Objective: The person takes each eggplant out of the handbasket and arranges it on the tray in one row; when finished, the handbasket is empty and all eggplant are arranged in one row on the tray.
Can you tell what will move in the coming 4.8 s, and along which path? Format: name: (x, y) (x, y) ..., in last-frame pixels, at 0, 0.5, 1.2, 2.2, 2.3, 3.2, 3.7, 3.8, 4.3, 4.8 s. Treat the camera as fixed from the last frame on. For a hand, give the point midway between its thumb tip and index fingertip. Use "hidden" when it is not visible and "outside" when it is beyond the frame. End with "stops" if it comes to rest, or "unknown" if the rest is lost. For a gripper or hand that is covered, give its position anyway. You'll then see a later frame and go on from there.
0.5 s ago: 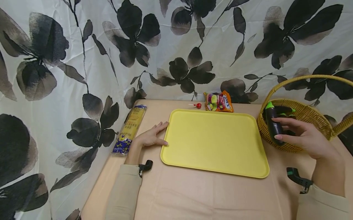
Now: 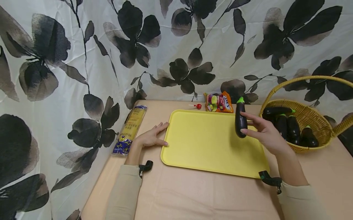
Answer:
dark purple eggplant: (241, 119) (212, 125) (193, 129) (182, 133) stops
right hand: (241, 122) (211, 127) (191, 131) (178, 134) (178, 134) (179, 134) (196, 127) (201, 125) (223, 117) (256, 106)

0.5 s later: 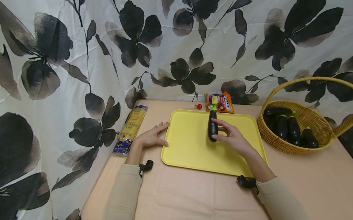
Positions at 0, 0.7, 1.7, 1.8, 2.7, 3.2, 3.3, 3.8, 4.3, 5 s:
dark purple eggplant: (213, 125) (194, 129) (182, 133) stops
right hand: (212, 128) (191, 131) (178, 134) (178, 134) (179, 134) (197, 127) (202, 125) (224, 117) (257, 107) (288, 109)

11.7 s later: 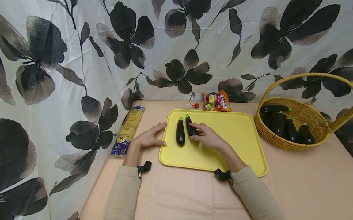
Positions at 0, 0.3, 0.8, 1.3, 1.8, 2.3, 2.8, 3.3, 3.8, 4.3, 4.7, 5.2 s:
dark purple eggplant: (191, 128) (190, 131) (187, 132) stops
right hand: (189, 130) (187, 133) (184, 135) (183, 135) (185, 135) (191, 129) (214, 114) (242, 107) (263, 108) (272, 113) (275, 118) (275, 120)

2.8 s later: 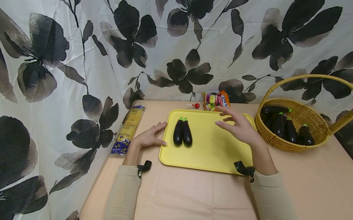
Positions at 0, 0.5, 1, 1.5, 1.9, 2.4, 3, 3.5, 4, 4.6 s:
right hand: (215, 115) (243, 108) (264, 109) (273, 114) (276, 119) (275, 121) (275, 121) (276, 121) (280, 119) (279, 115)

